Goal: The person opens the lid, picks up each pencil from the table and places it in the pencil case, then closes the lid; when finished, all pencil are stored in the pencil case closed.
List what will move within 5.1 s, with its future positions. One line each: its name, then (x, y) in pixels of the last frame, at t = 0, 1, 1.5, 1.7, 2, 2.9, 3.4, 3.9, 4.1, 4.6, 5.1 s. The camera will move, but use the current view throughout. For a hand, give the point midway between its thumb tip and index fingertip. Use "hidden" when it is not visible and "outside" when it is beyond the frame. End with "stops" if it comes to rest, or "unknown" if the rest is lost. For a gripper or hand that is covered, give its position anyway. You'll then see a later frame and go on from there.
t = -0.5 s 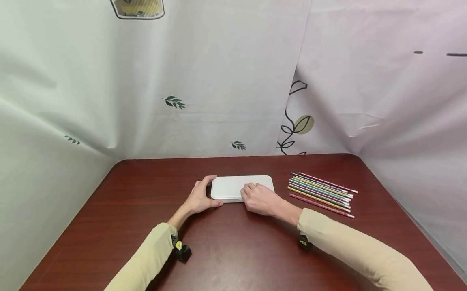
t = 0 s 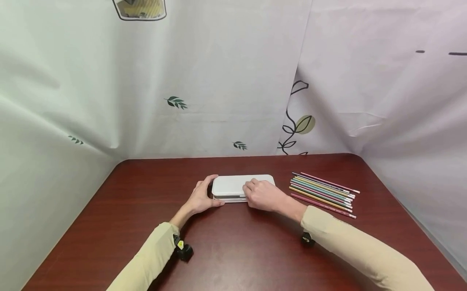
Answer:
right hand: (244, 192) (259, 175) (262, 163) (263, 160) (263, 154) (263, 151) (263, 151) (276, 156) (288, 165) (317, 196) (336, 213)

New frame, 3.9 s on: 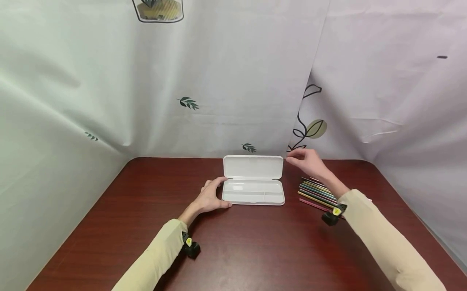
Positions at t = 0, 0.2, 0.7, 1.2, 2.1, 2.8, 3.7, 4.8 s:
red pencil: (321, 208) (321, 208) (321, 208) (321, 208) (328, 214) (294, 191) (250, 188) hidden
right hand: (286, 159) (298, 169) (328, 201) (346, 220) (347, 222) (312, 197) (267, 191) (272, 183)

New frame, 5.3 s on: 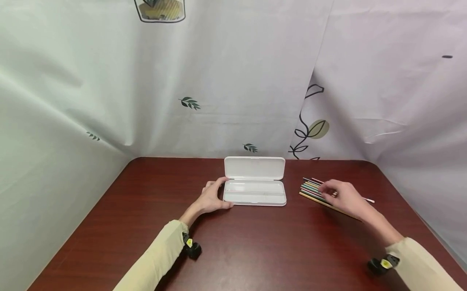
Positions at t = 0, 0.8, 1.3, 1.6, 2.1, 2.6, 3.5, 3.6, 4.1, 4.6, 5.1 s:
yellow pencil: (331, 206) (331, 206) (332, 207) (331, 207) (332, 207) (329, 204) (292, 190) (288, 189) (271, 188) (258, 187) (254, 189)
right hand: (320, 196) (354, 219) (354, 219) (354, 219) (354, 221) (350, 216) (312, 198) (308, 197) (292, 193) (280, 190) (274, 189)

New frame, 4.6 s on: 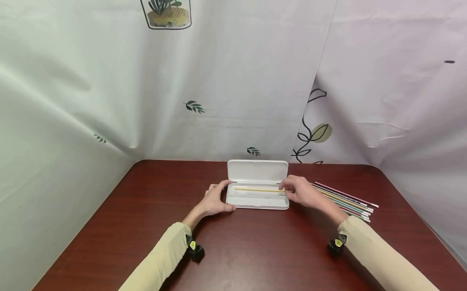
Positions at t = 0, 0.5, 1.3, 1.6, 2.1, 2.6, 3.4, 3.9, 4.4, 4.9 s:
right hand: (282, 193) (276, 192) (277, 193) (294, 194) (337, 209) (353, 218) stops

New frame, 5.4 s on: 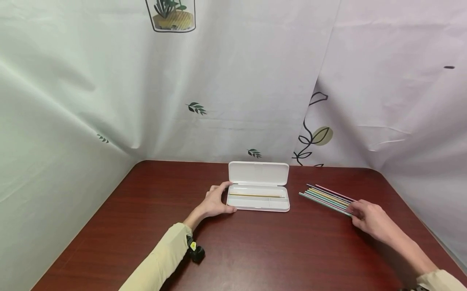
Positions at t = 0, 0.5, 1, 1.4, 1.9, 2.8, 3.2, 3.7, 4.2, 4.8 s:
teal pencil: (331, 207) (310, 198) (288, 192) (273, 189) (261, 190) (258, 192) stops
right hand: (351, 219) (330, 206) (308, 198) (292, 194) (280, 193) (276, 195) (286, 192) (340, 211) (358, 219) (357, 219)

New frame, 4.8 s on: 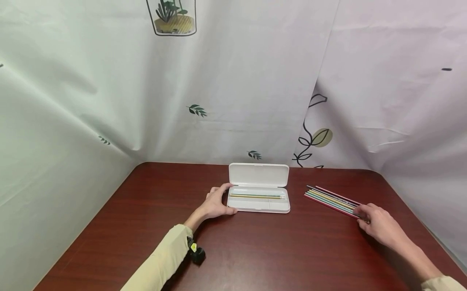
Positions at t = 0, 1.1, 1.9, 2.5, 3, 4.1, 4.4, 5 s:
red pencil: (335, 208) (335, 208) (323, 202) (296, 196) (278, 192) (258, 194) stops
right hand: (358, 221) (357, 222) (347, 214) (318, 203) (299, 198) (277, 197) (276, 197) (312, 199)

